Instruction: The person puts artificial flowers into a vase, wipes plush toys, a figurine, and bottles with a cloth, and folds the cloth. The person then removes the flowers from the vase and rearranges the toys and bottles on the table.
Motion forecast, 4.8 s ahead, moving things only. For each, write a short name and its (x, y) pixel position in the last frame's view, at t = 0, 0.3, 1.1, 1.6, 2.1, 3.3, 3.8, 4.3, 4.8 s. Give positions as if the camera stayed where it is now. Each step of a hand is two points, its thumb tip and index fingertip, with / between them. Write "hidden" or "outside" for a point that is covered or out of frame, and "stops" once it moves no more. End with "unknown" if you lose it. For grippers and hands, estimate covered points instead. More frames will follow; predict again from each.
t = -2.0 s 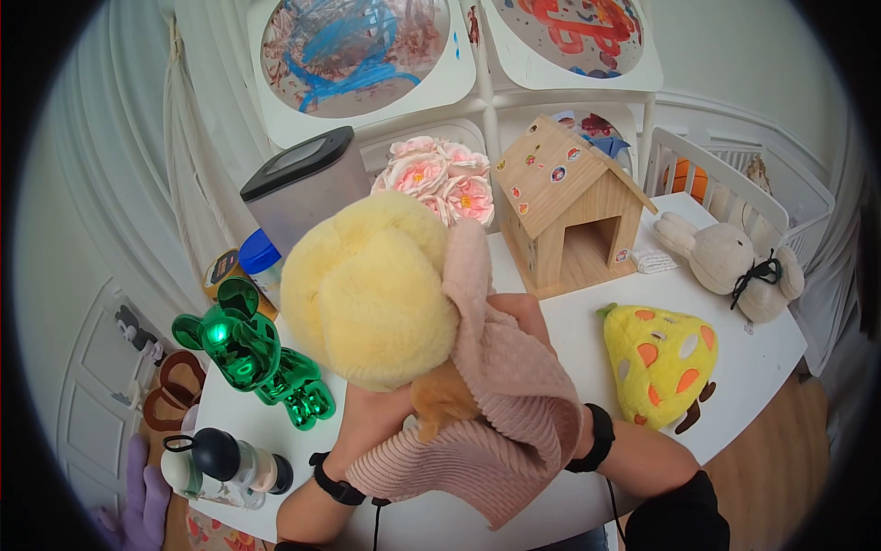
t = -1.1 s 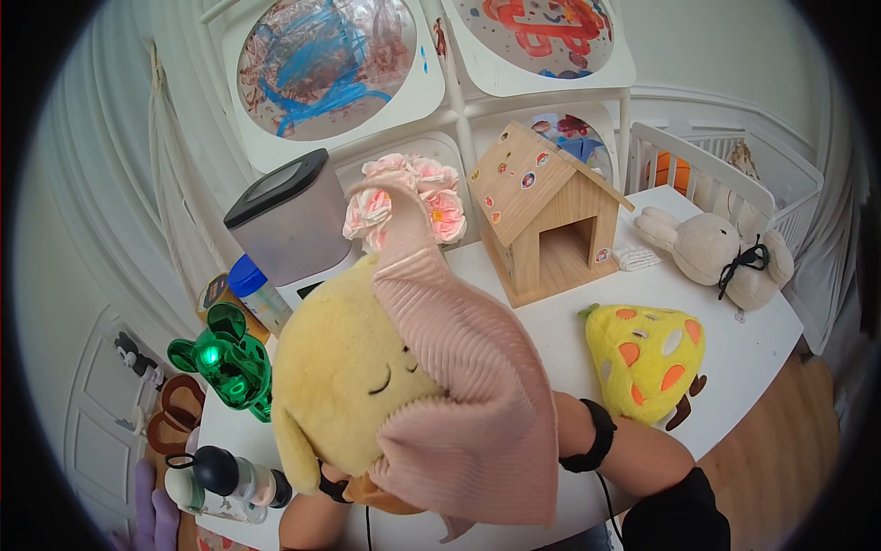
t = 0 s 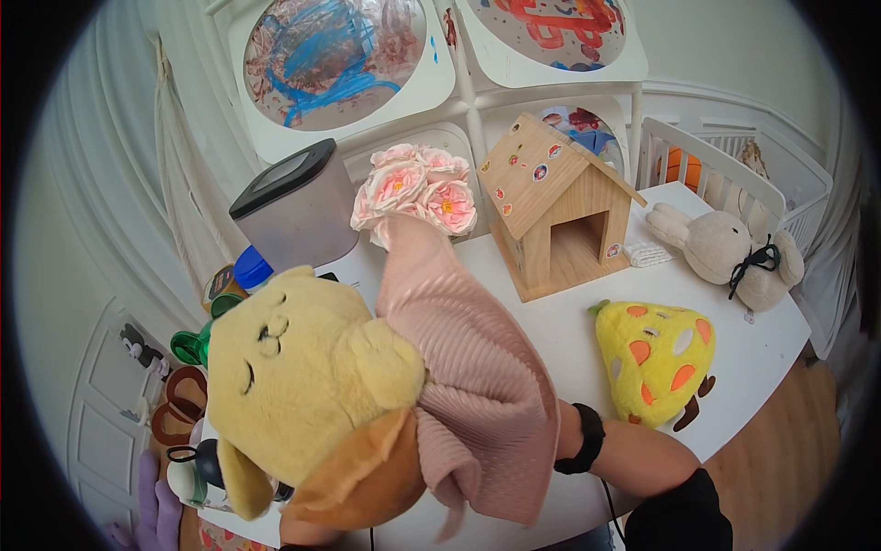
yellow plush dog with biscuit pillow: (317, 393) (341, 399) (329, 427) (351, 425) (314, 353) (338, 396) (355, 414) (371, 281) (371, 337)
pink ribbed cloth: (471, 379) (501, 378) (478, 382) (510, 325) (467, 398) (474, 373) (474, 332) (541, 334) (491, 417)
left hand: (281, 400)/(312, 338) (274, 380)/(317, 323) (287, 352)/(351, 328) (371, 202)/(398, 215) (359, 370)/(365, 328) (343, 330)/(377, 304) (349, 338)/(375, 311) (362, 376)/(385, 316) (373, 385)/(351, 329)
right hand: (427, 400)/(407, 330) (442, 422)/(426, 353) (434, 396)/(415, 310) (467, 372)/(466, 319) (407, 426)/(382, 375) (382, 370)/(378, 293) (440, 328)/(416, 309) (454, 349)/(438, 297) (408, 393)/(391, 319)

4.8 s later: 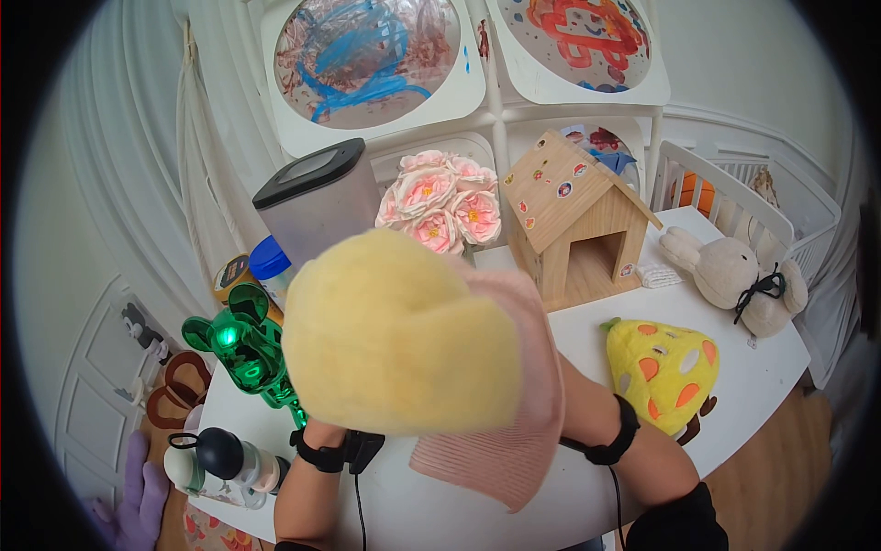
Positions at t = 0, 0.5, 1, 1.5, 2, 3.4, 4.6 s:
yellow plush dog with biscuit pillow: (392, 337) (376, 335) (367, 327) (393, 368) (443, 326) (455, 317) (381, 316)
pink ribbed cloth: (516, 420) (500, 409) (481, 412) (519, 391) (530, 426) (519, 409) (495, 376)
left hand: (391, 386)/(372, 329) (426, 371)/(397, 301) (447, 380)/(418, 294) (461, 390)/(434, 290) (461, 433)/(411, 312) (488, 432)/(449, 333) (395, 365)/(399, 326)
right hand: (438, 393)/(424, 321) (447, 419)/(431, 346) (462, 390)/(467, 342) (400, 386)/(429, 293) (474, 378)/(491, 277) (508, 408)/(504, 321) (457, 378)/(460, 299)

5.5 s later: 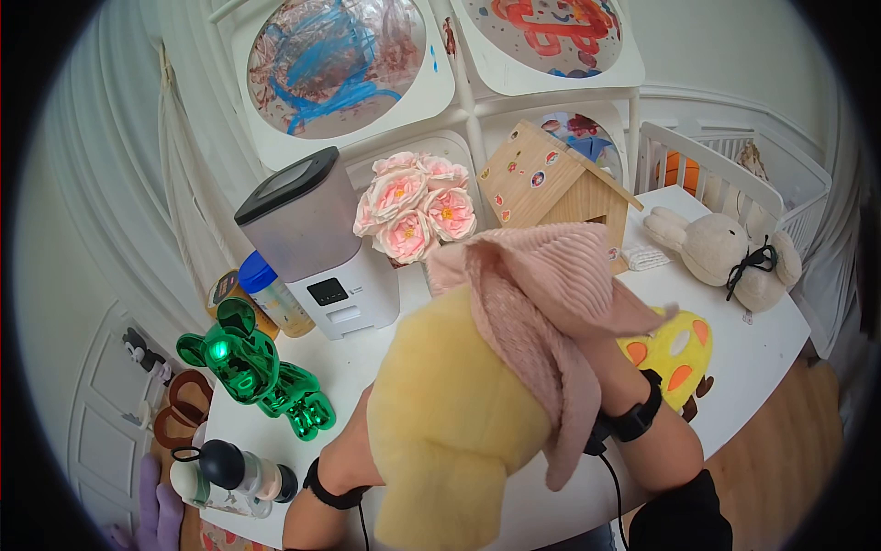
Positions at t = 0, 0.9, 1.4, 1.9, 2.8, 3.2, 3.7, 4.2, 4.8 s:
yellow plush dog with biscuit pillow: (452, 402) (300, 291) (344, 338) (336, 323) (280, 338) (297, 367) (285, 347) (308, 309) (369, 293)
pink ribbed cloth: (551, 303) (474, 337) (465, 420) (481, 425) (434, 416) (468, 374) (442, 416) (503, 354) (442, 410)
left hand: (326, 346)/(341, 300) (297, 363)/(330, 319) (394, 381)/(408, 342) (384, 406)/(395, 371) (298, 362)/(308, 300) (232, 310)/(326, 208) (305, 366)/(357, 330) (315, 372)/(362, 326) (366, 383)/(412, 355)
right hand: (495, 348)/(504, 255) (485, 303)/(484, 250) (448, 375)/(434, 321) (444, 385)/(430, 337) (408, 402)/(389, 370) (406, 385)/(386, 373) (418, 432)/(400, 413) (437, 347)/(429, 282) (427, 416)/(415, 377)

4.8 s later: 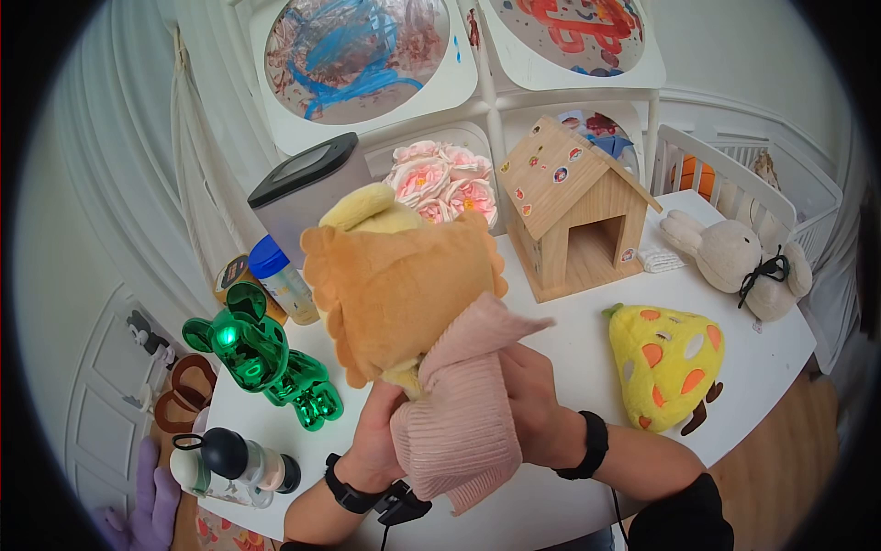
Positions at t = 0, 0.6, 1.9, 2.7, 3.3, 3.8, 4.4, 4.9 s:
yellow plush dog with biscuit pillow: (392, 282) (373, 310) (379, 310) (385, 415) (259, 356) (330, 361) (423, 270) (328, 294)
pink ribbed cloth: (465, 406) (452, 445) (512, 397) (499, 395) (457, 397) (491, 439) stops
left hand: (384, 376)/(434, 348) (410, 380)/(444, 351) (368, 327)/(403, 309) (438, 180)/(527, 212) (270, 420)/(325, 452) (267, 340)/(371, 280) (317, 341)/(376, 308) (296, 330)/(345, 296)
right hand: (449, 412)/(440, 372) (454, 438)/(436, 393) (500, 397)/(494, 321) (421, 370)/(417, 309) (445, 421)/(442, 386) (443, 416)/(423, 304) (447, 370)/(517, 212) (513, 291)/(456, 276)

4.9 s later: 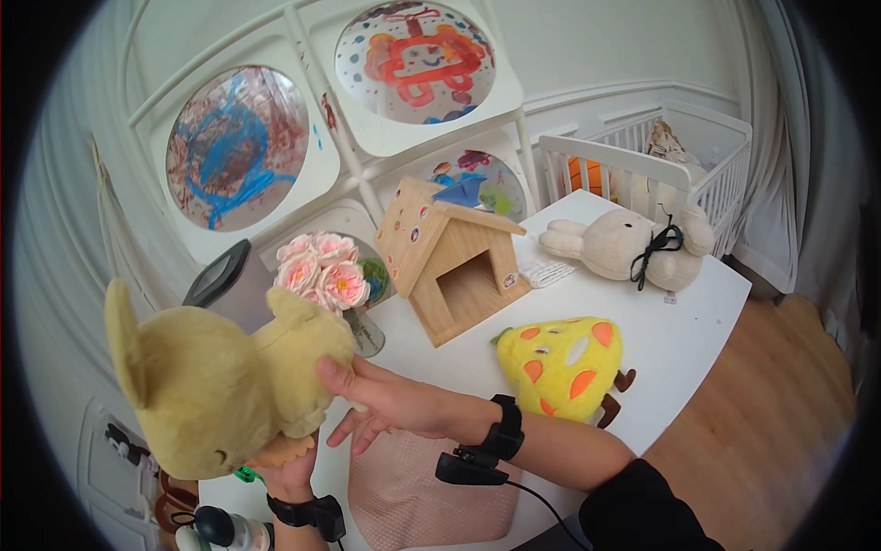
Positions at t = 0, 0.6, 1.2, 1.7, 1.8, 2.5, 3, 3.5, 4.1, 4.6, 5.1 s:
yellow plush dog with biscuit pillow: (234, 386) (395, 142) (416, 159) stops
pink ribbed cloth: (424, 496) (424, 496) (424, 496) (424, 496) (424, 496) (424, 496) (424, 496) (418, 487) (406, 527) (471, 492) (724, 228)
left hand: (232, 414)/(260, 382) (345, 181)/(387, 171) (409, 186)/(412, 184) (426, 188)/(387, 168) (425, 189)/(389, 170) (428, 191)/(397, 169) (391, 197)/(356, 203) outside/(382, 517) outside (366, 469)/(355, 437) outside/(419, 514)
right hand: (322, 366)/(319, 355) (462, 119)/(455, 113) (460, 152)/(450, 161) (465, 149)/(465, 166) (468, 145)/(459, 165) (441, 185)/(460, 143) (452, 182)/(473, 130) (500, 541)/(470, 503) (496, 547)/(471, 532) (401, 519)/(411, 476) (706, 294)/(693, 268)

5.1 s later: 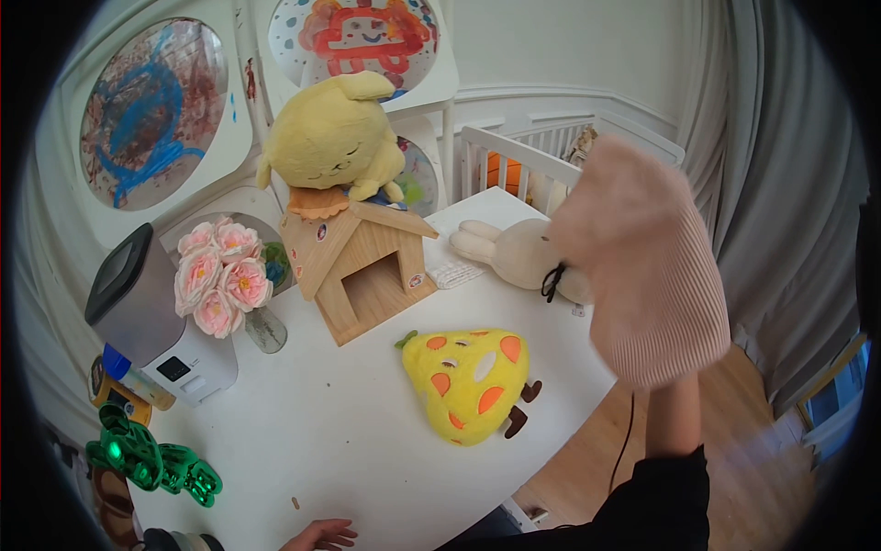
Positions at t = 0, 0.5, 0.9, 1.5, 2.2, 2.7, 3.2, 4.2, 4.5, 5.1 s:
pink ribbed cloth: (647, 262) (528, 260) (562, 223) (343, 383) (309, 333) (346, 394) (334, 360) (297, 339) (327, 358) (306, 292)
cream plush rabbit with black bow: (534, 258) (591, 248) (519, 307) (187, 494) (171, 418) (204, 438) (217, 444) (200, 450) (229, 469) (251, 488)
left hand: outside/(349, 527) outside/(354, 524) outside/(353, 536) (248, 542)/(185, 447) (253, 473)/(177, 425) (274, 492)/(212, 428) (280, 486)/(221, 412) (282, 488)/(221, 423) (292, 514)/(237, 434) (249, 477)/(246, 435)
right hand: (620, 323)/(609, 294) (524, 271)/(518, 222) (572, 222)/(570, 200) (305, 471)/(291, 415) (209, 473)/(189, 402) (213, 437)/(222, 351) (239, 372)/(228, 341) (215, 446)/(205, 386) (224, 409)/(218, 395) (277, 343)/(211, 371)

